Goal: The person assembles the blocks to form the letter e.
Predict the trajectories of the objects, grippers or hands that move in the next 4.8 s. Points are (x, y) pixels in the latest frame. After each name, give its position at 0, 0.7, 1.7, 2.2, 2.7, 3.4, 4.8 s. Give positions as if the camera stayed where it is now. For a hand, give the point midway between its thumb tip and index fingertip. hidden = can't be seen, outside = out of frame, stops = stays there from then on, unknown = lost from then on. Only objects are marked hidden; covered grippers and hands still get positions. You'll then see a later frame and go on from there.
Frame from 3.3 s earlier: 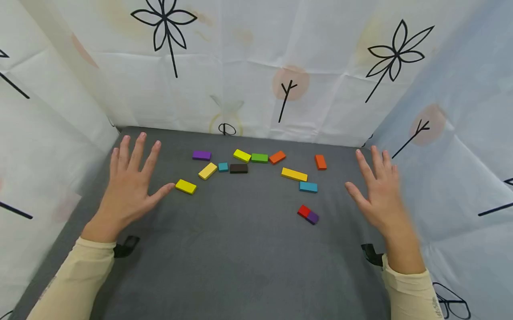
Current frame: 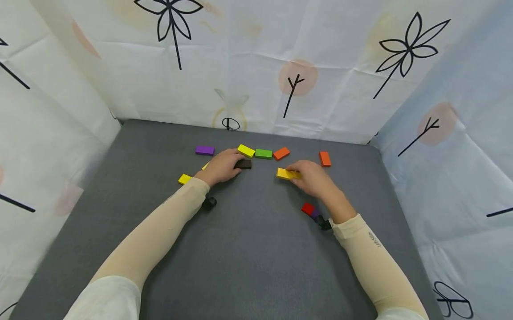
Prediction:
long yellow block: (289, 174) (281, 185) stops
dark brown block: (244, 164) (244, 164) (244, 164) (244, 163) (243, 164) (245, 166) (257, 181)
left hand: (242, 164) (241, 164) (241, 164) (241, 164) (242, 164) (243, 166) (255, 182)
right hand: (288, 176) (278, 186) stops

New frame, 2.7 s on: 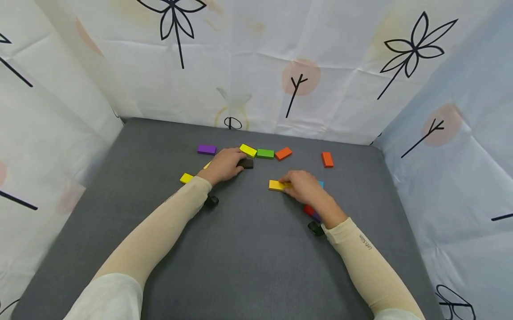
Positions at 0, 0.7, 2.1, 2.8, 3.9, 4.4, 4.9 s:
dark brown block: (245, 164) (247, 166) (258, 181) (261, 184) (258, 188) stops
left hand: (244, 163) (245, 166) (257, 181) (259, 186) (258, 189) stops

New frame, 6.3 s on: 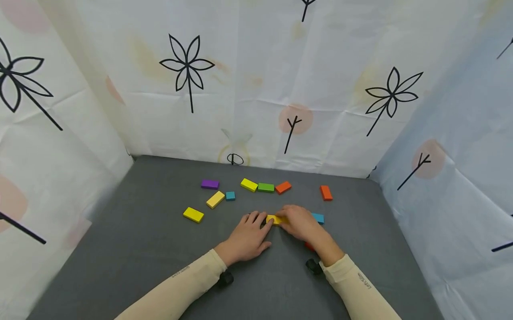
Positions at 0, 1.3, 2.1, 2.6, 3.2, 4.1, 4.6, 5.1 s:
right hand: (276, 222) (307, 192) (325, 189) (327, 191) (327, 191) (327, 192) (325, 192) (321, 192)

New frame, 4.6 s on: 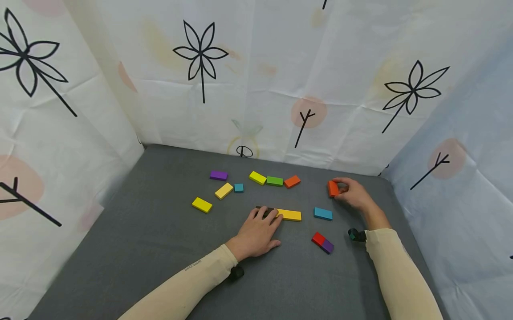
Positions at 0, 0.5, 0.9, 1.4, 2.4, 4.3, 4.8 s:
orange block: (333, 188) (331, 188) (326, 189) (321, 190) (311, 194) (302, 203) (302, 204)
right hand: (335, 189) (331, 189) (327, 190) (321, 191) (311, 196) (301, 205) (301, 205)

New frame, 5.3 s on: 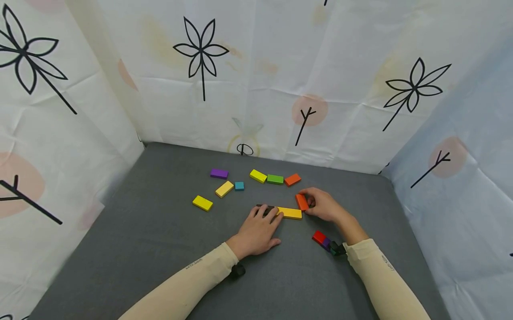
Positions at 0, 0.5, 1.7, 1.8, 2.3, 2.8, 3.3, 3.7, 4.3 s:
right hand: (302, 203) (302, 202) (301, 182) (301, 181) (298, 177) (296, 178) (293, 182) (291, 183) (291, 185)

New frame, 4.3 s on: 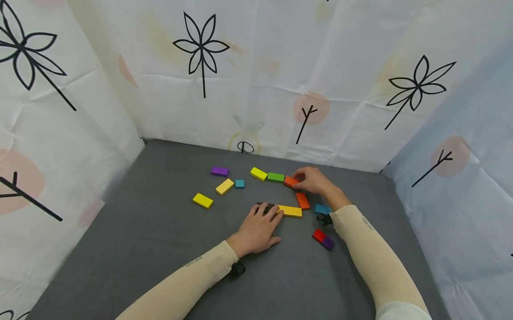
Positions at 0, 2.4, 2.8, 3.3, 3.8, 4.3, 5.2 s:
right hand: (292, 184) (292, 186) (290, 176) (278, 173) (273, 176) stops

